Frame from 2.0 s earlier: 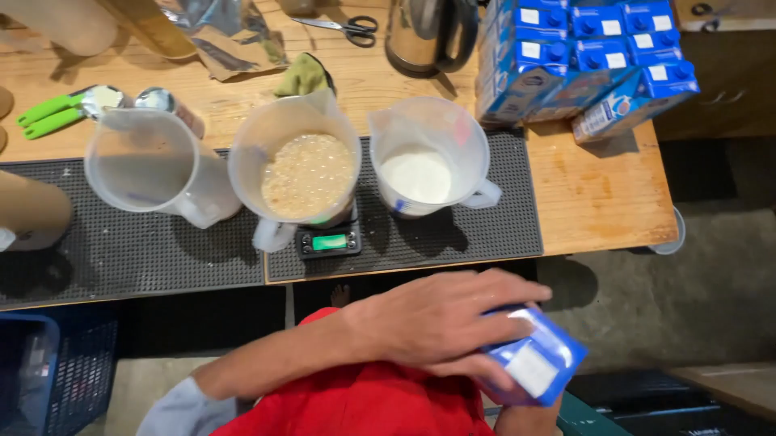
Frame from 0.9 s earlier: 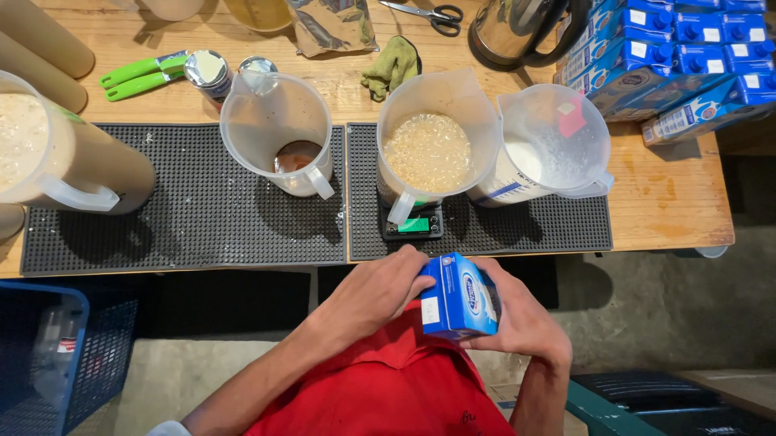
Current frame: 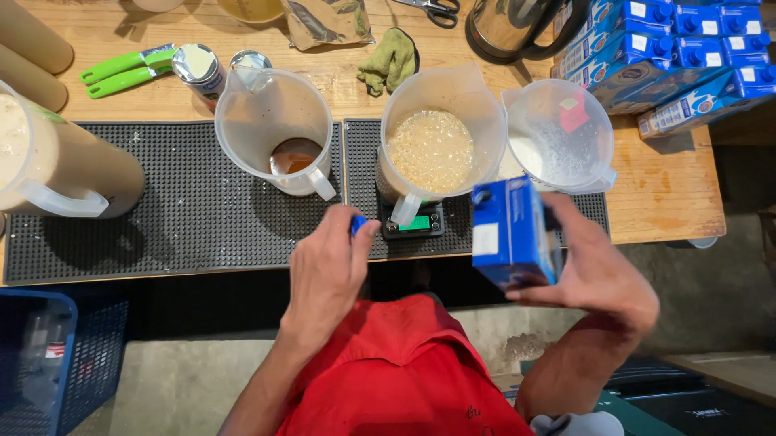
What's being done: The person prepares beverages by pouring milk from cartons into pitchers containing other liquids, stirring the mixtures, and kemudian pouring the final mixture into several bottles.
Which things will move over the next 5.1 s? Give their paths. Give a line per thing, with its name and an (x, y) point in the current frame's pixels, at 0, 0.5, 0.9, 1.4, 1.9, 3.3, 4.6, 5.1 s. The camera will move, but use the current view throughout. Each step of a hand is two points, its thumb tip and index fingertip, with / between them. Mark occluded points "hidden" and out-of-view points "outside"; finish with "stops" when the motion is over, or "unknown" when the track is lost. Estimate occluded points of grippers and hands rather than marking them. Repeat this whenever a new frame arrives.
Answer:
blue milk carton: (515, 236) (574, 149) (625, 120) (611, 113) (595, 100) (442, 130) (560, 239) (401, 343)
blue screw cap: (358, 224) (364, 223) (363, 224) (362, 225) (361, 225) (361, 227) (370, 243) (305, 382)
left hand: (374, 225)/(360, 227) (372, 226)/(357, 221) (371, 227)/(359, 221) (370, 227)/(359, 222) (370, 227)/(358, 220) (370, 229)/(360, 223) (380, 256)/(377, 232) (317, 397)/(324, 363)
right hand: (510, 298)/(526, 197) (567, 208)/(580, 104) (563, 172)/(552, 87) (535, 125)/(530, 105) (515, 99)/(533, 132) (475, 115)/(490, 158) (516, 294)/(550, 206) outside/(373, 373)

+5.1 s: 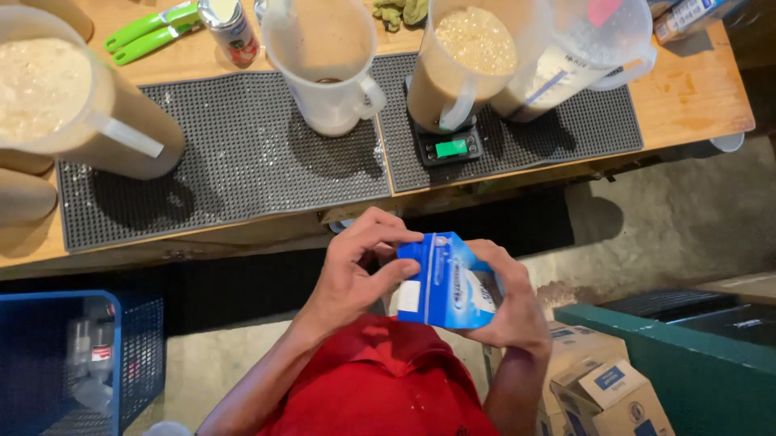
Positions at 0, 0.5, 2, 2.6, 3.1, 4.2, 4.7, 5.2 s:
blue milk carton: (446, 282) (347, 356) outside stops
blue screw cap: (401, 253) outside hidden hidden hidden hidden hidden hidden
left hand: (417, 262)/(416, 235) outside/(158, 434) outside outside outside outside outside outside
right hand: (435, 329)/(454, 258) outside/(219, 430) (43, 410)/(84, 387) outside outside outside outside outside

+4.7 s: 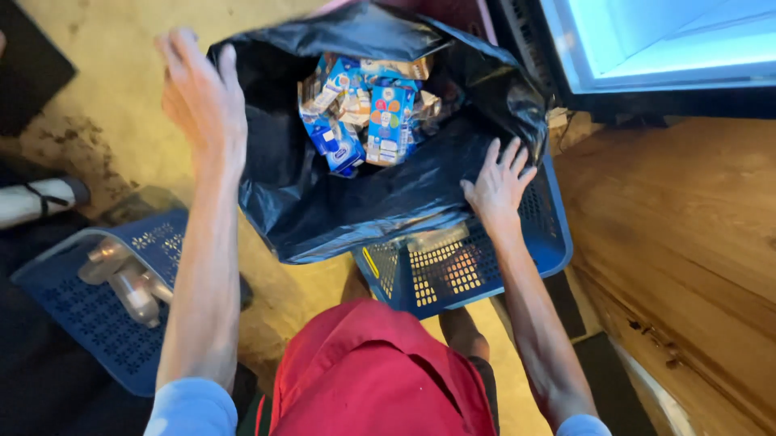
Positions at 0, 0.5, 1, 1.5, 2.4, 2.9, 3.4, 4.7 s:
left hand: (228, 51)/(190, 40) (471, 328)/(471, 315) outside outside outside outside outside outside
right hand: (462, 186)/(496, 142) (471, 295)/(463, 284) outside outside outside outside outside outside

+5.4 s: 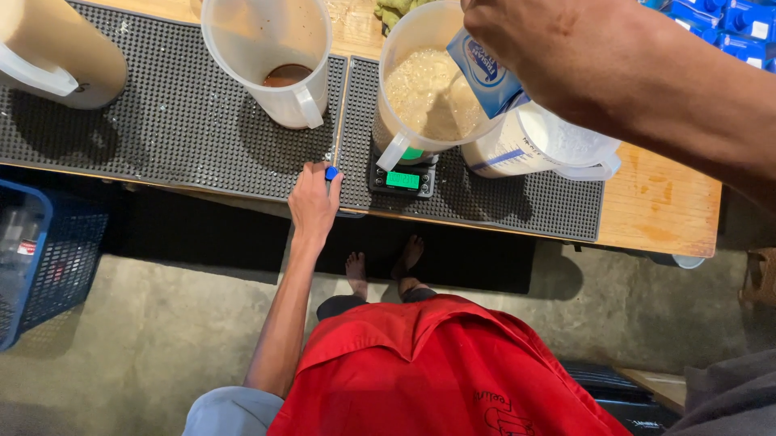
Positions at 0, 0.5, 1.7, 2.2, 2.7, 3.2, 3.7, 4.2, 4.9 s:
blue milk carton: (497, 67) (493, 69) (725, 246) (677, 183) (671, 163) (677, 133) (654, 146) stops
blue milk carton: (743, 55) (743, 55) (743, 55) (743, 55) (743, 55) (753, 84) (714, 260) (511, 248) (501, 222)
blue screw cap: (331, 173) (327, 175) (693, 201) hidden hidden hidden (678, 129) stops
blue screw cap: (731, 52) (731, 52) (731, 52) (731, 52) (731, 52) (731, 52) hidden hidden (486, 225)
left hand: (341, 174)/(328, 169) (338, 175)/(325, 170) (704, 220)/(691, 197) (717, 161)/(727, 146) (694, 151)/(771, 115) (678, 166)/(719, 143) (714, 226)/(745, 213) (506, 192)/(473, 216) (507, 207)/(476, 150)
right hand: outside/(542, 42) outside/(543, 45) (634, 296)/(668, 224) (588, 189)/(638, 180) (580, 173)/(629, 160) (743, 81)/outside (678, 302)/(705, 233) (503, 278)/(521, 208) (487, 274)/(529, 173)

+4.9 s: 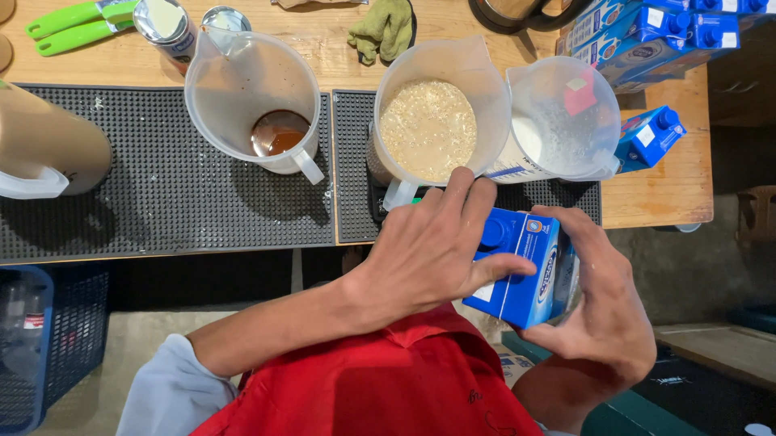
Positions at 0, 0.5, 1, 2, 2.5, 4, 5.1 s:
blue milk carton: (521, 269) (565, 199) (579, 103) (609, 78) (533, 59) (656, 249) (630, 188)
blue screw cap: (491, 233) (471, 159) (442, 146) (378, 119) (363, 121) hidden (674, 165)
left hand: (528, 260)/(484, 201) (490, 170)/(461, 153) (452, 47)/(456, 40) (393, 125)/(388, 108) (380, 130)/(368, 108) (693, 240)/(745, 212) (744, 232)/(743, 221)
right hand: (514, 317)/(540, 214) (549, 263)/(579, 133) (519, 119)/(492, 59) (497, 117)/(492, 94) (467, 122)/(442, 92) (633, 253)/(688, 218) (758, 86)/outside

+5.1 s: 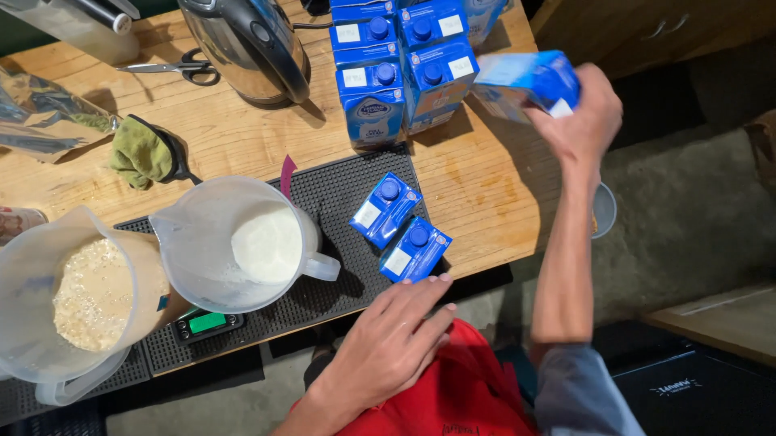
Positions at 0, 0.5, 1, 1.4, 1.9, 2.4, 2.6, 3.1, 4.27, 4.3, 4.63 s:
blue milk carton: (527, 85) outside outside outside outside (170, 349) (148, 317) (114, 294) (20, 333) (16, 335) outside
blue screw cap: (548, 82) outside hidden hidden hidden outside (79, 371) (136, 329) stops
left hand: (449, 332)/(451, 314) outside/(431, 386) outside outside outside outside (85, 375)/(83, 359) (144, 326)/(130, 321) stops
right hand: (532, 99)/(568, 86) outside outside/(158, 428) outside/(127, 421) outside/(140, 417) (181, 430)/(173, 292) (162, 383)/(156, 280) (126, 324)/(77, 261) (18, 318)/(38, 369) (16, 320)/(36, 374) outside/(6, 406)

